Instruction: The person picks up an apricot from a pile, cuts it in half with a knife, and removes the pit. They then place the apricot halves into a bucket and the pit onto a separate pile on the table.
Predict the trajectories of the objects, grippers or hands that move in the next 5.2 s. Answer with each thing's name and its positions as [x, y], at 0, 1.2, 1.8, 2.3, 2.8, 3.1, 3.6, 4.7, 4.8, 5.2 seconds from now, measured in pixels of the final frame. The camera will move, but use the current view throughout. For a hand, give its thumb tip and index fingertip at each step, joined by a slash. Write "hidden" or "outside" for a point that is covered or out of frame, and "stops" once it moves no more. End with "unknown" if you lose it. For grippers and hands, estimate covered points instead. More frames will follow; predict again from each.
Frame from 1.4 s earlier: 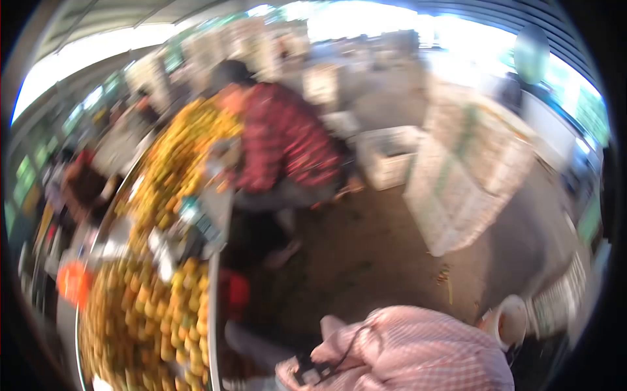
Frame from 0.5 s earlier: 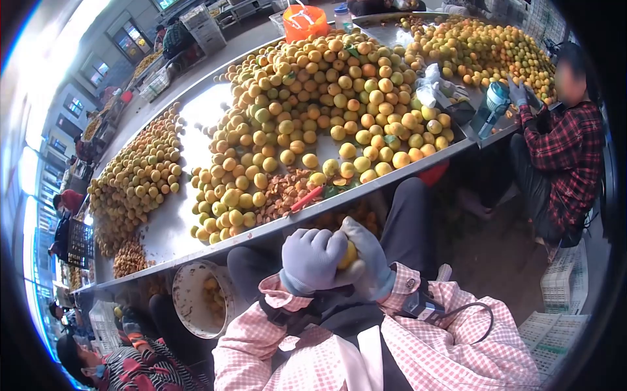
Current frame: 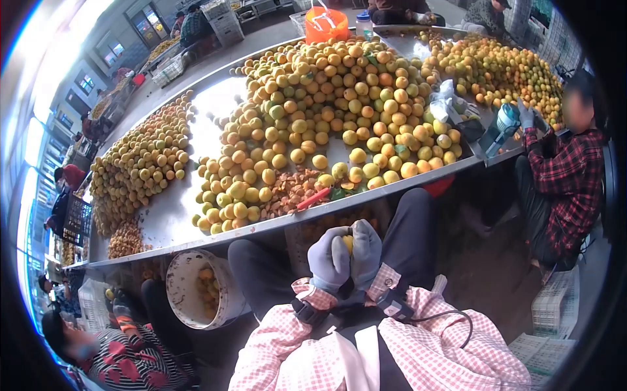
yellow apricot: [347, 244] [357, 254] [353, 240] [338, 246] [347, 235] [340, 237] [356, 230] [351, 205] [345, 200] [354, 224]
red-handled knife: [320, 195] [320, 195] [320, 195] [320, 195] [320, 195] [320, 195] [320, 195] [325, 183] [327, 192] [340, 225]
left hand: [344, 239]/[350, 231] [374, 264]/[355, 239] [357, 243]/[351, 233] [349, 247]/[337, 232] [346, 232]/[347, 221] [326, 229]/[342, 224] [308, 209]/[302, 199] [311, 196]/[309, 184] [312, 200]/[312, 188] [337, 235]/[333, 218]
right hand: [356, 227]/[350, 235] [360, 222]/[352, 224] [360, 223]/[351, 231] [344, 220]/[332, 226] [342, 228]/[340, 220] [341, 232]/[347, 218] [370, 210]/[349, 214] [349, 190]/[341, 189] [345, 184]/[336, 184] [346, 209]/[338, 212]

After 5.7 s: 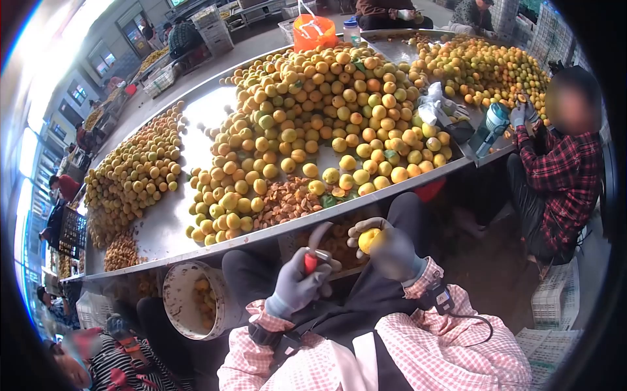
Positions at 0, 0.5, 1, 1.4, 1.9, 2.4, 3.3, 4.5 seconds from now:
yellow apricot: [370, 240] [363, 259] [355, 253] [355, 240] [337, 238] [343, 236] [318, 268] [317, 270]
red-handled knife: [312, 254] [330, 272] [332, 265] [331, 257] [322, 256] [278, 199] [284, 211] [284, 211]
left hand: [324, 266]/[322, 255] [324, 283]/[324, 262] [325, 273]/[323, 257] [330, 269]/[323, 261] [324, 267]/[315, 262] [275, 214]/[272, 209] [322, 291]/[303, 255] [342, 286]/[317, 246]
right hand: [372, 250]/[360, 229] [352, 278]/[354, 245] [350, 260]/[351, 236] [346, 250]/[347, 229] [346, 234]/[337, 226] [355, 219]/[336, 232] [315, 243]/[302, 249] [306, 274]/[301, 252]

